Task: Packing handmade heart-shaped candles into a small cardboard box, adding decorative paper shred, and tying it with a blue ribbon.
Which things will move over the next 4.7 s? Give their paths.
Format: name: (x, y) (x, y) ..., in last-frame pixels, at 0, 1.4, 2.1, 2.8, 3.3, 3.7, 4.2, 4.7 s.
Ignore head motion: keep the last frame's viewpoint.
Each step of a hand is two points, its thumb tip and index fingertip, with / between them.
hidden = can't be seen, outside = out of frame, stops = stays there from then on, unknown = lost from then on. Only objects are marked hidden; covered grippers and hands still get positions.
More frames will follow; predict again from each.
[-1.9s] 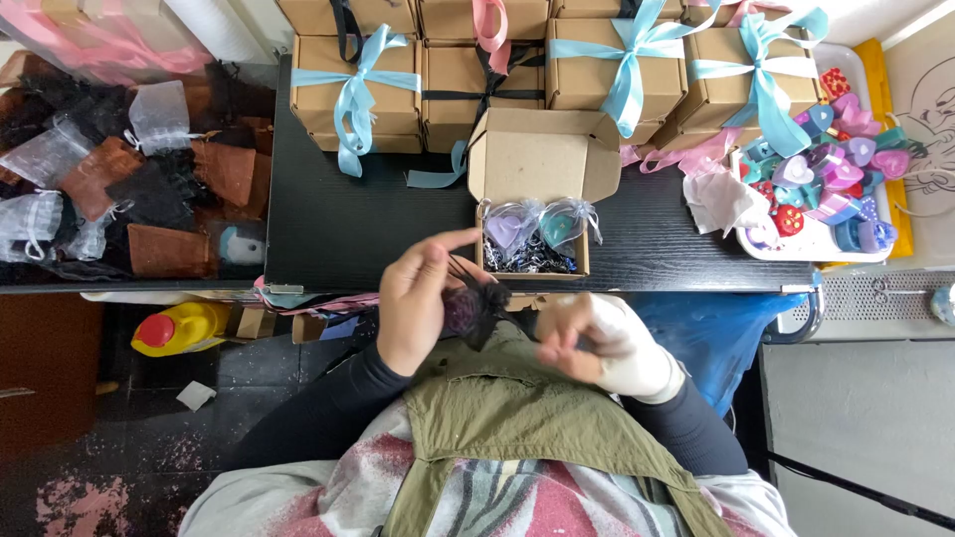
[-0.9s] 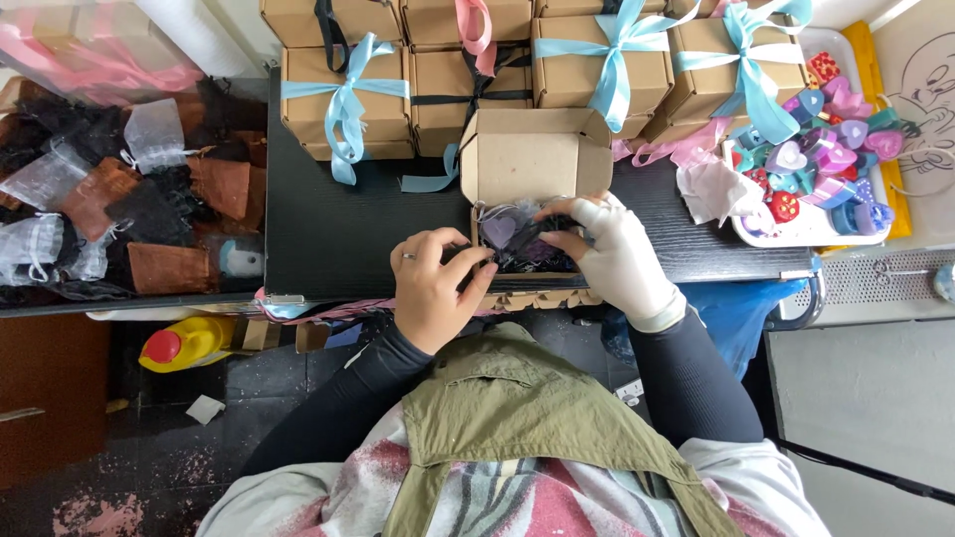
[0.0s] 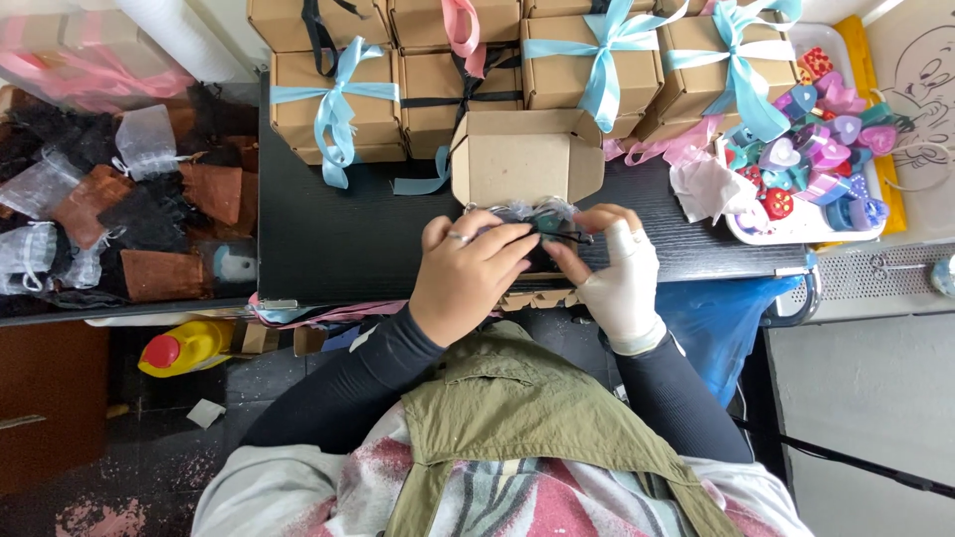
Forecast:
small cardboard box with hinged lid: (522, 218) (522, 218) (523, 228) (508, 244) (493, 251) (490, 266) (513, 277) (519, 268)
black organza pouch with purple candle: (522, 246) (522, 253) (522, 253) (504, 269) (490, 259) hidden hidden hidden
left hand: (524, 265)/(532, 239) (499, 249)/(487, 232) (482, 247)/(477, 247) (488, 309)/(412, 189) (468, 282)/(449, 219) (466, 283)/(445, 216) (484, 312)/(471, 261) (489, 303)/(436, 209)
right hand: (550, 244)/(582, 220) (589, 270)/(594, 272) (588, 201)/(575, 168) (574, 220)/(571, 191) (560, 246)/(548, 208) (530, 328)/(556, 213) (561, 320)/(563, 252) (552, 285)/(599, 200)

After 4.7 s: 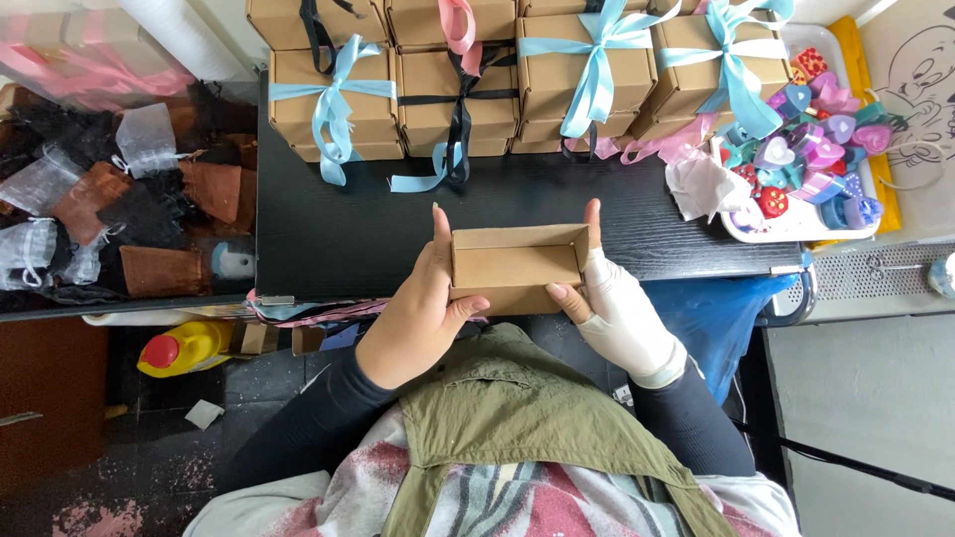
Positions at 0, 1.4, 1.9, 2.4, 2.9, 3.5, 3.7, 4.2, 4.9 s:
small cardboard box with hinged lid: (518, 270) (531, 198) (525, 193) (522, 193) (521, 193) (523, 195) (525, 195) (536, 205) (536, 205)
light blue satin ribbon: hidden hidden hidden (273, 314) (264, 315) (253, 328) (253, 347) (325, 324) (527, 274)
left hand: (488, 305)/(435, 211) (279, 316)/(249, 323) (272, 315)/(249, 323) (255, 313)/(247, 319) (244, 318)/(241, 316) (228, 338)/(220, 345) (235, 365)/(225, 363) (464, 343)/(451, 329) (377, 255)/(394, 223)
right hand: (551, 288)/(598, 202) (527, 241)/(548, 199) (518, 239)/(542, 191) (518, 237)/(538, 192) (518, 237)/(536, 191) (521, 237)/(538, 194) (520, 238)/(540, 196) (466, 353)/(459, 328) (688, 279)/(687, 287)

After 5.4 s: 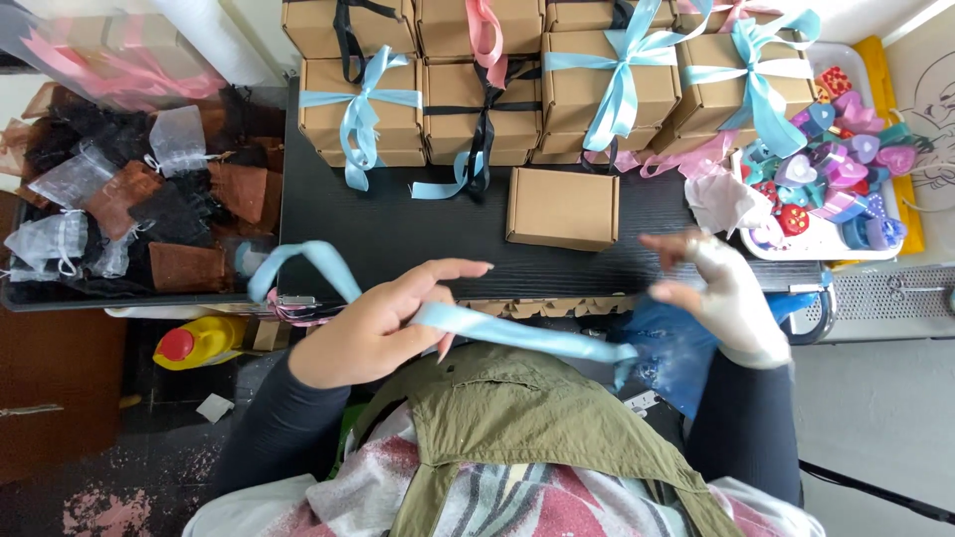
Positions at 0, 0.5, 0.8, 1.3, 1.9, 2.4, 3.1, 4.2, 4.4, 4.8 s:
small cardboard box with hinged lid: (563, 207) (557, 223) (522, 238) (524, 306) (467, 282) (479, 263) (483, 256) (497, 270) (495, 271) (488, 269)
light blue satin ribbon: (477, 324) (479, 298) (367, 287) (348, 283) (538, 287) (564, 263) (555, 257) (619, 262) (620, 264) (613, 286)
left hand: (439, 331)/(483, 270) (466, 304)/(485, 298) (475, 252)/(505, 254) (494, 295)/(507, 250) (445, 257)/(465, 226) (471, 245)/(422, 194) (458, 268)/(445, 158) (535, 331)/(580, 257) (540, 334)/(572, 249) (538, 326)/(546, 239)
right hand: (644, 309)/(645, 238) (562, 270)/(603, 184) (523, 296)/(579, 214) (586, 249)/(517, 255) (580, 312)/(580, 298) (661, 277)/(655, 256) (649, 272)/(654, 218) (704, 212)/(731, 189) (704, 219)/(747, 188) (759, 246)/(801, 213)

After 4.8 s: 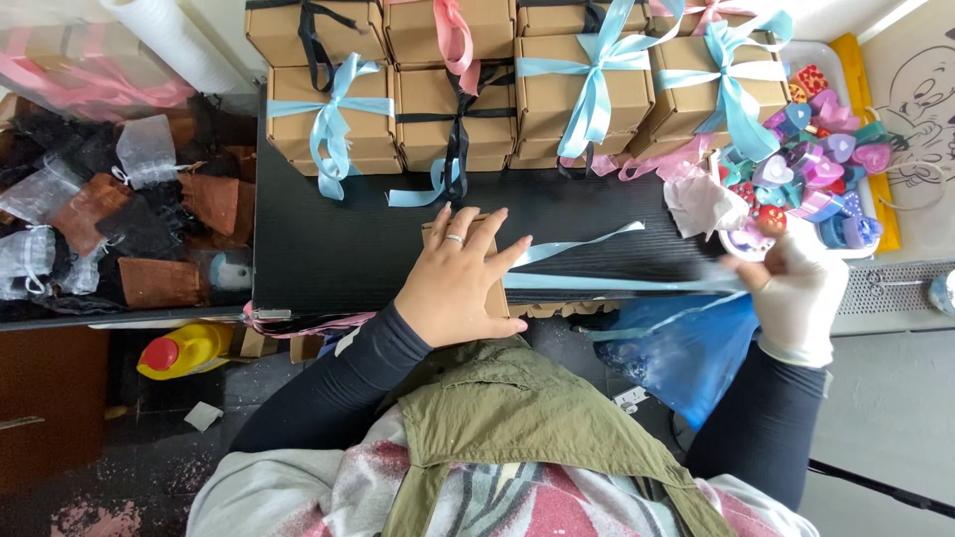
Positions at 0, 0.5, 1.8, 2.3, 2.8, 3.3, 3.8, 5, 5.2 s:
small cardboard box with hinged lid: (470, 272) (466, 269) (492, 261) (495, 269) (510, 285) (531, 281) (531, 294) (583, 293) (588, 289)
light blue satin ribbon: (597, 283) (602, 295) (484, 281) (488, 278) (512, 265) (522, 283) (525, 295) (584, 301) (589, 298)
left hand: (522, 328)/(527, 240) (519, 324)/(523, 236) (529, 253)/(516, 180) (524, 249)/(509, 180) (504, 261)/(501, 201) (501, 271)/(500, 229) (497, 279)/(498, 235) (481, 323)/(476, 307) (476, 326)/(481, 322)
right hand: (738, 241)/(779, 207) (728, 344)/(746, 325) (533, 229)/(541, 197) (527, 231)/(524, 192) (533, 237)/(530, 225) (553, 298)/(576, 296) (561, 309)/(561, 340) (640, 285)/(639, 314) (645, 279)/(633, 298)

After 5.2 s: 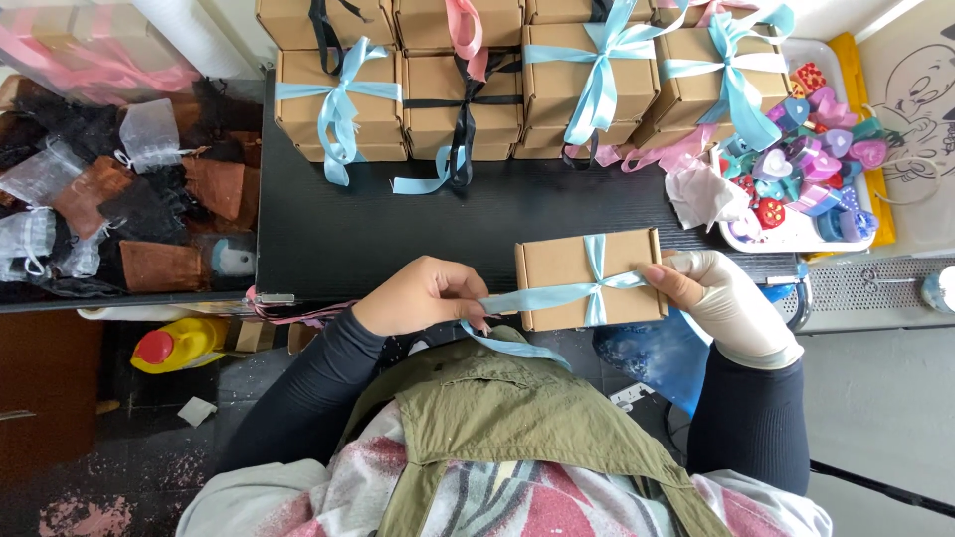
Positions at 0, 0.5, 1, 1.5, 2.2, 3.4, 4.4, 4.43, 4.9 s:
small cardboard box with hinged lid: (591, 280) (600, 285) (589, 279) (652, 210) (512, 258) (503, 255) (499, 247) stops
light blue satin ribbon: (592, 288) (598, 286) (583, 274) (623, 222) (512, 269) (509, 250) (502, 240) stops
left hand: (480, 315)/(484, 311) (482, 315)/(492, 306) (498, 301)/(494, 308) (545, 297)/(545, 304) (479, 257)/(470, 235) (492, 246)/(450, 210) (407, 209)/(388, 170) (404, 204)/(387, 170) (499, 252)/(481, 238)
right hand: (649, 269)/(636, 289) (660, 264)/(674, 298) (643, 265)/(618, 272) (604, 245)/(595, 269) (558, 274)/(545, 279) (555, 218)/(543, 247) stops

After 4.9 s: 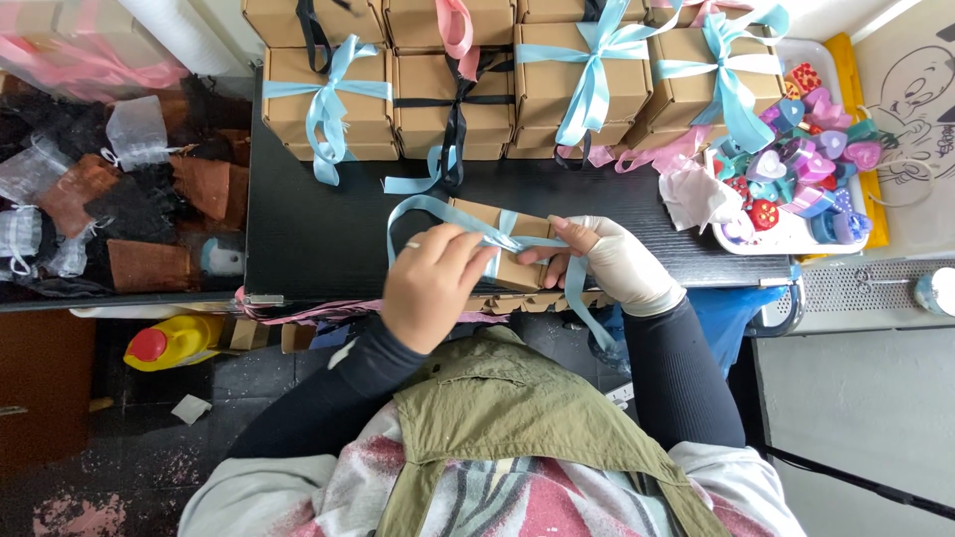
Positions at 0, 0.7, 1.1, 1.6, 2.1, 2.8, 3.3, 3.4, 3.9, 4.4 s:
small cardboard box with hinged lid: (497, 246) (503, 250) (512, 260) (513, 249) (513, 264) (517, 255) (495, 245) stops
light blue satin ribbon: (501, 240) (528, 225) (530, 227) (516, 232) (519, 252) (517, 252) (498, 242) stops
left hand: (494, 253)/(476, 239) (504, 246)/(511, 203) (518, 251)/(518, 208) (509, 248)/(513, 208) (513, 253)/(518, 216) (535, 287)/(532, 208) (477, 245)/(435, 219) (480, 254)/(432, 250) (473, 266)/(449, 272) (441, 254)/(421, 266)
right hand: (556, 217)/(532, 247) (539, 198)/(540, 232) (552, 177)/(570, 167) (515, 277)/(521, 247) (548, 272)/(553, 273) (568, 271)/(566, 247) (546, 301)/(551, 301) (547, 251)/(556, 247) (514, 243)/(503, 219) (547, 247)/(518, 221)

